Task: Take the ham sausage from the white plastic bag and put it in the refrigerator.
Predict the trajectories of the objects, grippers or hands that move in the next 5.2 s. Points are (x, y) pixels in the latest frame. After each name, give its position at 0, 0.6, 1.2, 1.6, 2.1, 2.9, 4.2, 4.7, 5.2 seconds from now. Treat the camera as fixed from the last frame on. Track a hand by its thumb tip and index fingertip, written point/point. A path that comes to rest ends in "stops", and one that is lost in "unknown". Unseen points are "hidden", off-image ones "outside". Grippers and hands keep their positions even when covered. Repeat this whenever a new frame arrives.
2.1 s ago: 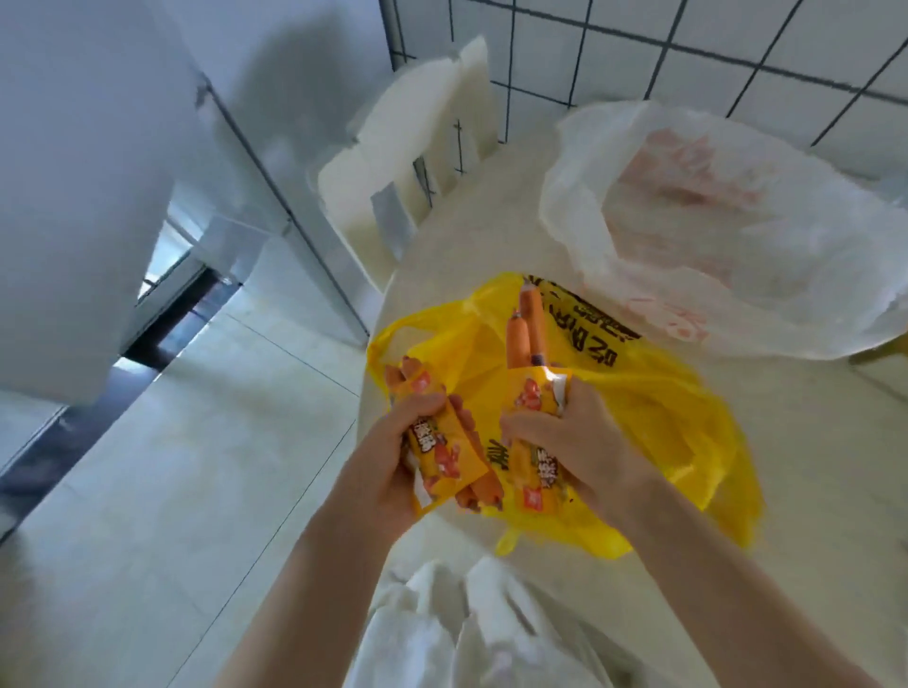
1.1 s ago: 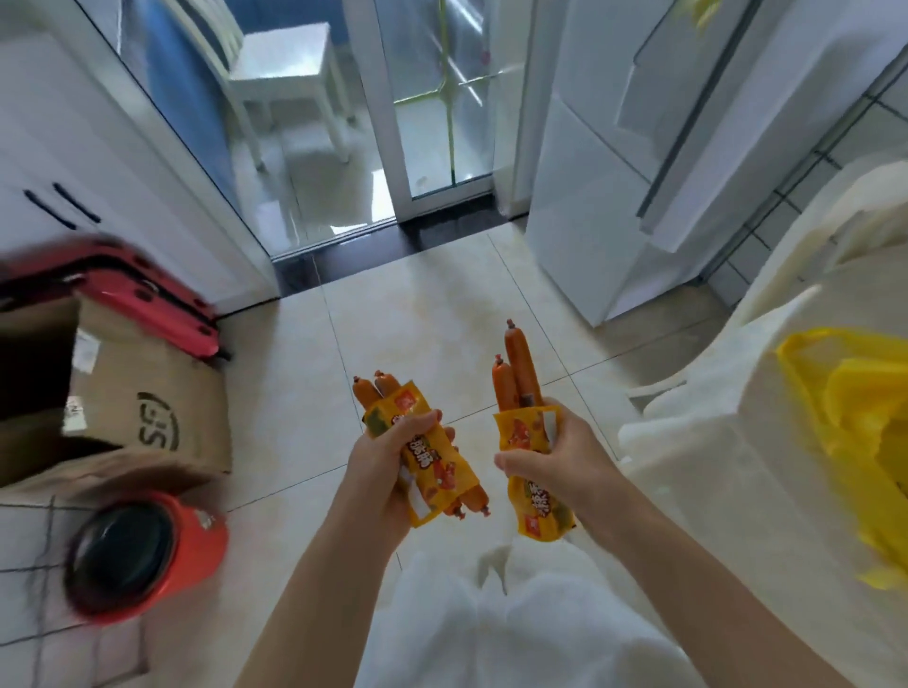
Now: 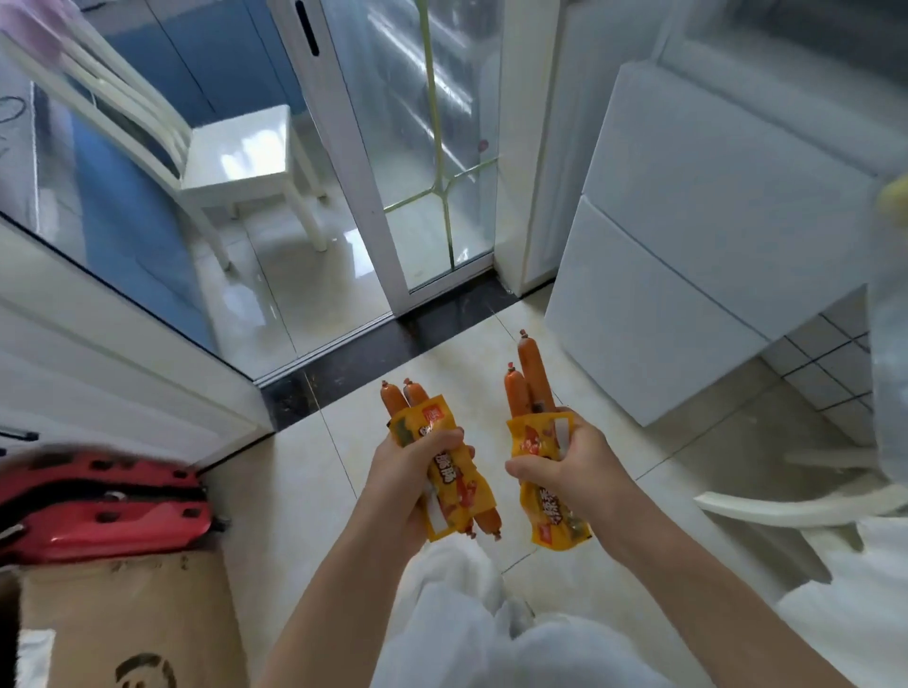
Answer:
yellow pack of ham sausages: (441, 462) (531, 229) (716, 69) outside outside outside outside outside outside
yellow pack of ham sausages: (543, 451) (594, 220) outside outside outside hidden hidden outside outside
left hand: (464, 427)/(450, 420) (560, 183)/(553, 182) outside outside outside unknown
right hand: (500, 452)/(524, 415) (560, 205)/(586, 196) outside outside outside unknown

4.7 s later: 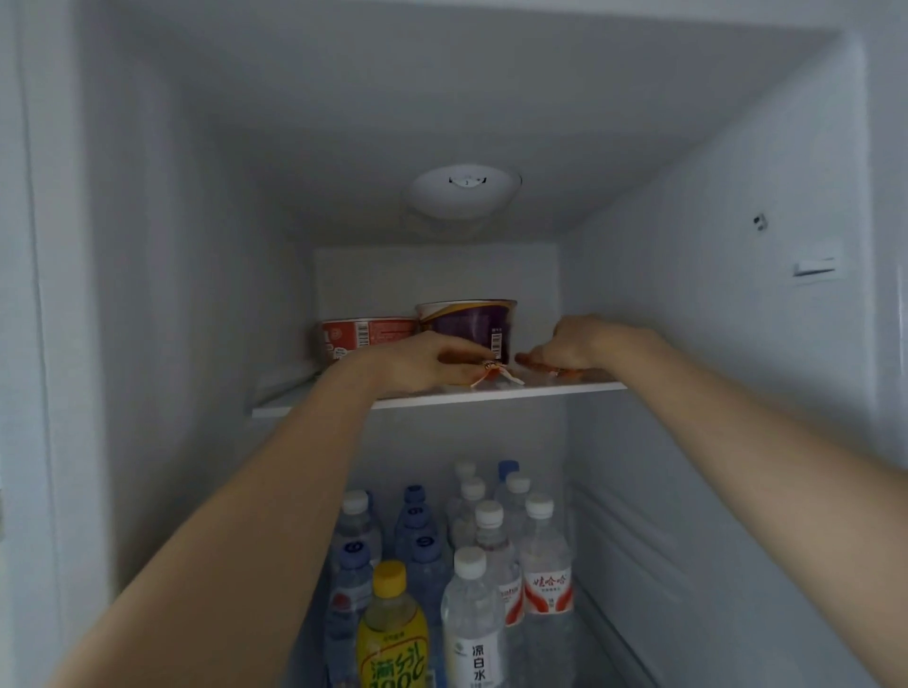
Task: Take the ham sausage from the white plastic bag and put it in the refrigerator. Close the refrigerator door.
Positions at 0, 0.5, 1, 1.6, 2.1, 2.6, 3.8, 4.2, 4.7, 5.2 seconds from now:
yellow pack of ham sausages: (485, 374) (494, 374) (453, 360) (453, 360) (453, 360) (453, 360) hidden hidden hidden hidden
left hand: (487, 371)/(498, 358) (489, 367)/(485, 377) (494, 411)/(510, 388) outside unknown
right hand: (527, 361)/(558, 369) (564, 330)/(579, 352) (588, 411)/(579, 383) outside unknown

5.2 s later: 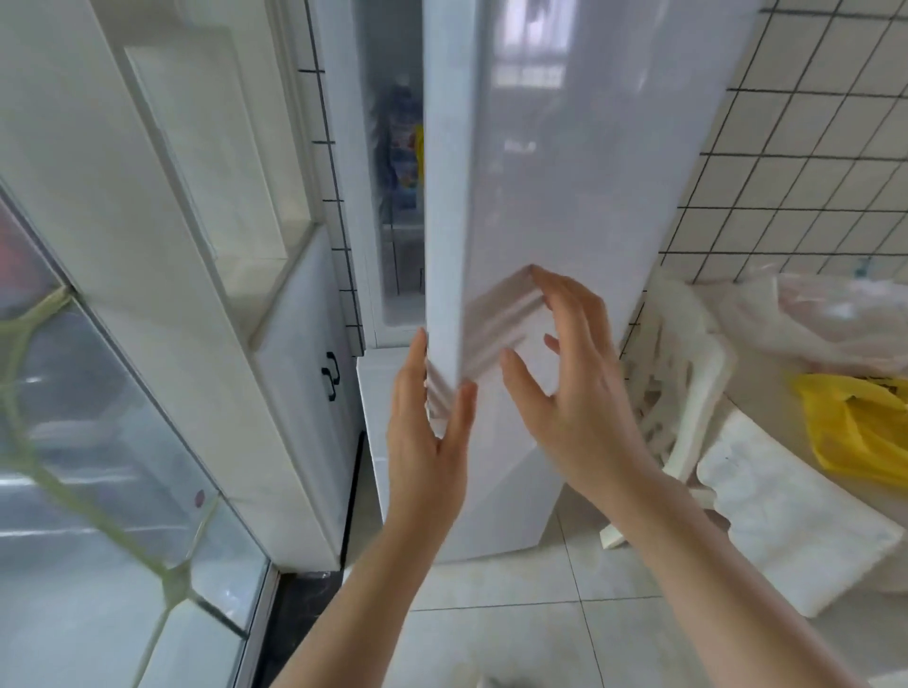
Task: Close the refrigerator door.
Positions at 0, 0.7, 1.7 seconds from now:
white refrigerator door: (567, 206) (492, 159) (495, 160)
left hand: (471, 380)/(426, 328) (352, 241)/(339, 236) (372, 269)/(332, 244)
right hand: (509, 345)/(538, 268) (433, 249)/(410, 216) (438, 257)/(417, 219)

